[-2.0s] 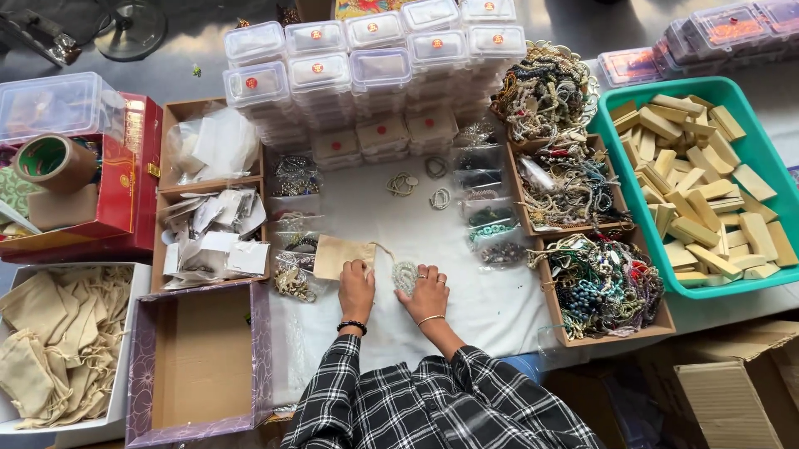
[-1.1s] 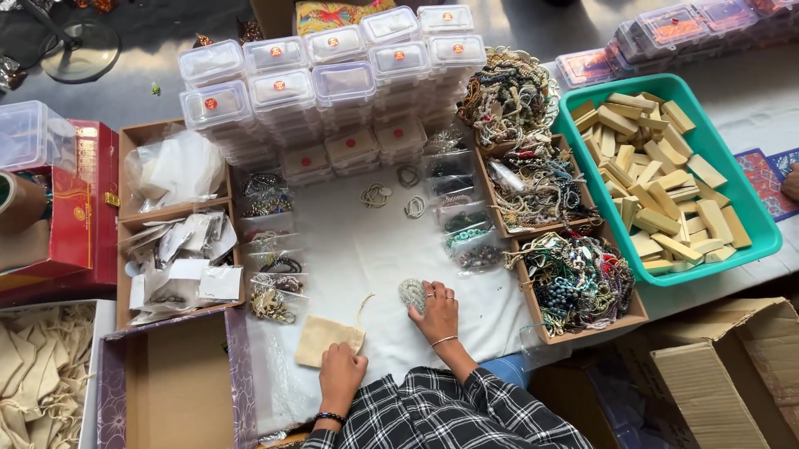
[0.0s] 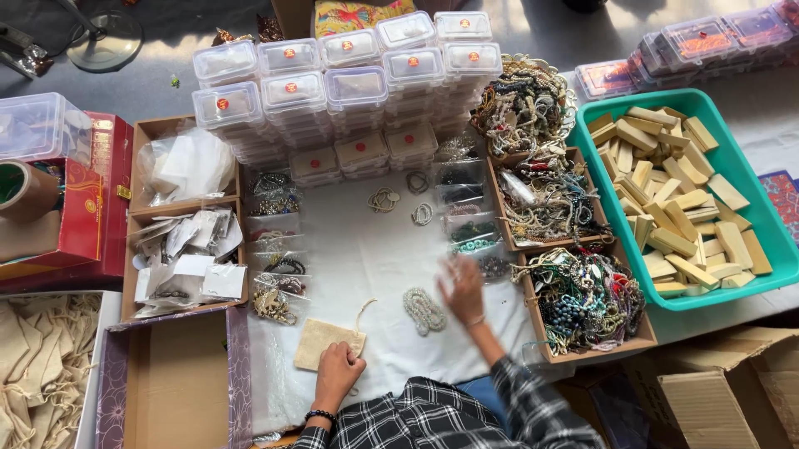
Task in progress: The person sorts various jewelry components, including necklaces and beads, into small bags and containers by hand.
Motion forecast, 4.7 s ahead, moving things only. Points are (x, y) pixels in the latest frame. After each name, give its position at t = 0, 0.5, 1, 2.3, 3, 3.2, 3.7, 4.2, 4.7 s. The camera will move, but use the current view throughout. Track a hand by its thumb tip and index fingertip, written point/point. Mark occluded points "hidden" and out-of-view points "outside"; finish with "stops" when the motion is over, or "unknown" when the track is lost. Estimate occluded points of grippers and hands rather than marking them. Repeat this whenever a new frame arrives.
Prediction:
small clear packet of jewelry: (516, 187) (513, 186) (497, 200) (453, 284) (439, 311) (440, 312) (439, 339) (480, 292) (486, 293)
left hand: (357, 361)/(349, 362) (358, 361)/(350, 361) (408, 324)/(398, 306) (436, 291)/(442, 282) (438, 295)/(443, 288) (436, 302)/(445, 299) (442, 326)/(451, 328) (382, 339)/(385, 340) (359, 360)/(363, 357)
right hand: (437, 277)/(445, 255) (515, 217)/(514, 202) (521, 213)/(518, 206) (472, 301)/(477, 284) (442, 327)/(447, 312) (456, 326)/(446, 310) (456, 339)/(452, 334) (494, 287)/(493, 282) (394, 325)/(430, 294)

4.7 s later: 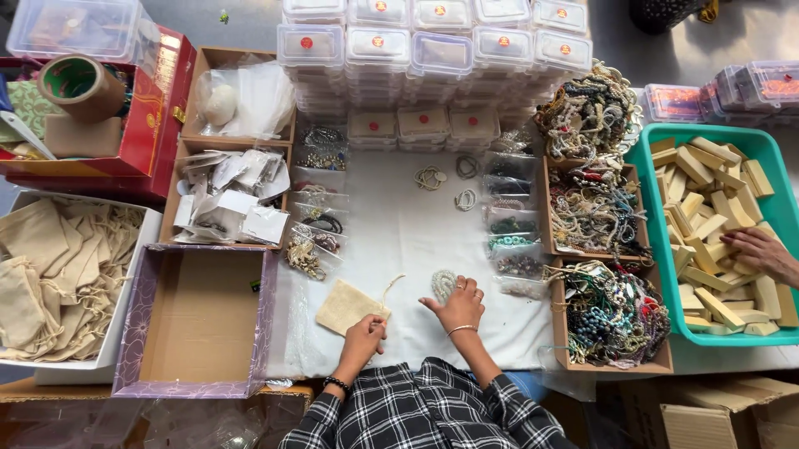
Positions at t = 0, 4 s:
left hand: (381, 328)/(384, 326) (275, 114)/(263, 95)

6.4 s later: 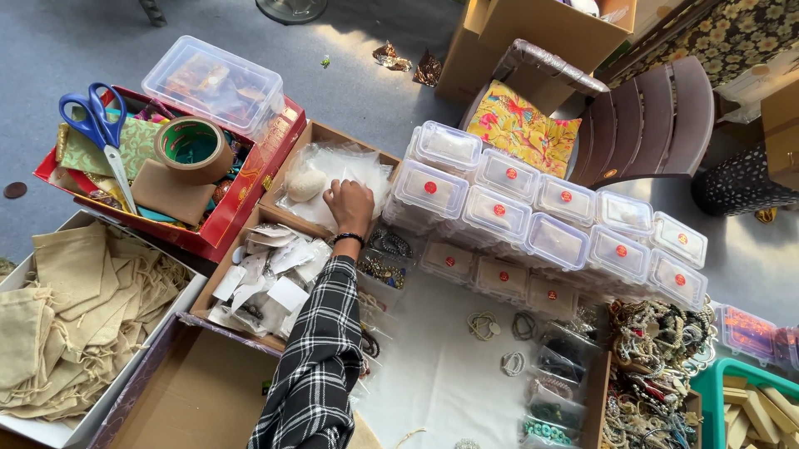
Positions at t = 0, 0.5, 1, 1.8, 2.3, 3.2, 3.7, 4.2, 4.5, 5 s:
large translucent plastic bags: (350, 178) (340, 192) (338, 193) (316, 203) (350, 258) (328, 284) (340, 355) (377, 376) (437, 443) (435, 445)
left hand: (367, 188)/(354, 190) (319, 179)/(328, 187) (298, 184)/(310, 179) (297, 195)/(307, 195) (334, 232)/(332, 229) (329, 250)/(332, 237) (343, 316)/(349, 301) (357, 360)/(365, 349) (424, 409)/(427, 412) (413, 435)/(416, 410)

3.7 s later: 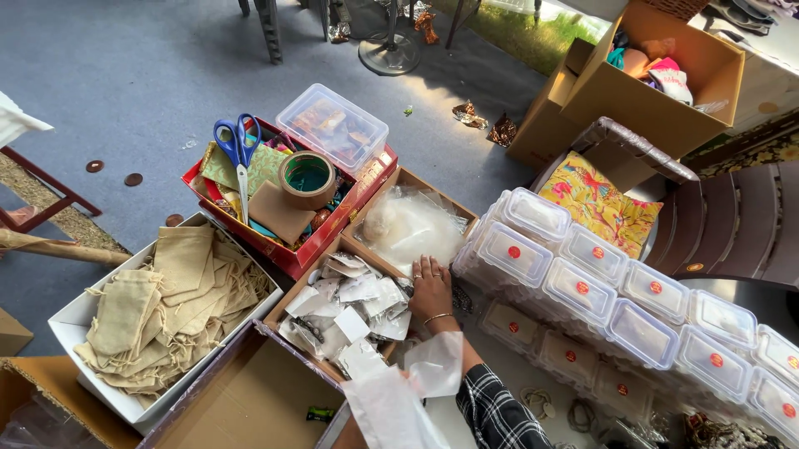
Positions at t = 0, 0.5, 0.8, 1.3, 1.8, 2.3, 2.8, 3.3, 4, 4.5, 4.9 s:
large translucent plastic bags: (397, 399) (424, 423) outside outside outside (279, 392) (358, 371) (261, 368) stops
small clear zip bag: hidden hidden hidden hidden hidden hidden hidden hidden (418, 246) (429, 267) (417, 443)
left hand: (408, 360)/(414, 346) (411, 408)/(419, 398) outside outside outside (292, 448)/(318, 425) (365, 345)/(369, 344) (327, 318)/(335, 303) (402, 239)/(379, 222) (393, 234)/(378, 223) (392, 230)/(382, 214)
right hand: (418, 290)/(417, 263) (483, 403)/(447, 388) outside outside outside outside outside (455, 422)/(452, 409) (415, 259)/(430, 242) (424, 285)/(421, 269) outside/(432, 448)

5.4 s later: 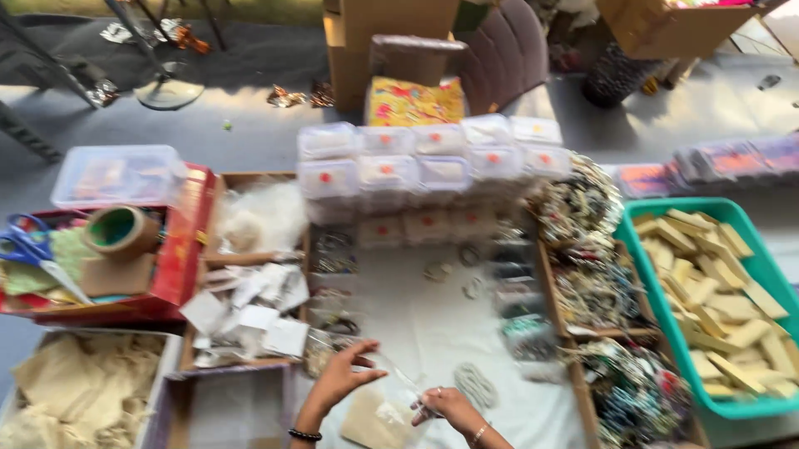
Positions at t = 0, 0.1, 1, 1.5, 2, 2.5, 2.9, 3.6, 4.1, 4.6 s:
pale bead necklace: (474, 385) (474, 385) (474, 385) (517, 408) (507, 421) (520, 428) (531, 416) (514, 398) (519, 406) (511, 405)
small clear zip bag: (399, 389) (414, 393) (476, 374) (488, 370) (475, 349) (473, 360) (473, 362) (472, 356) (459, 370) (471, 369)
left hand: (383, 377)/(381, 344) (394, 395)/(388, 359) (482, 373)/(480, 367) (484, 391)/(478, 389) (486, 392)/(481, 380) (482, 390)/(480, 389) (491, 391)/(495, 391) (503, 381)/(498, 381) (508, 397)/(504, 392) (512, 397)/(507, 392)
right hand: (427, 397)/(417, 406) (437, 410)/(427, 420) outside/(563, 439) (506, 424)/(527, 397) (506, 439)/(514, 420) (512, 428)/(504, 420) (523, 402)/(514, 389) (504, 402)/(503, 397) (507, 394)/(502, 389) (500, 395)/(494, 388)

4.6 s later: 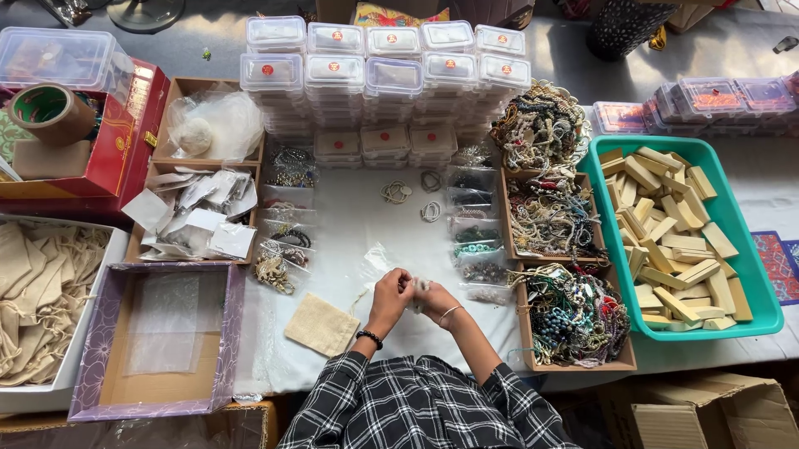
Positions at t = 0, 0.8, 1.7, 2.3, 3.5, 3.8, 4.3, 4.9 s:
pale bead necklace: (418, 296) (437, 295) (454, 313) (448, 316) (445, 274) (446, 274) (438, 277) (405, 270)
small clear zip bag: (381, 266) (428, 266) (394, 265) (393, 260) (415, 258) (426, 263) (420, 264) (409, 272)
left hand: (412, 283)/(408, 280) (392, 284)/(408, 314) (387, 291)/(377, 266) (398, 289)/(395, 283) (421, 279)/(416, 276) (434, 283)/(426, 282) (426, 276)/(419, 277) (396, 261)/(390, 269)
right hand: (411, 290)/(407, 286) (436, 281)/(434, 279) (450, 302)/(443, 302) (447, 309)/(441, 308) (441, 269)/(436, 271) (442, 272)/(441, 274) (447, 279)/(439, 270) (439, 276)/(433, 258)

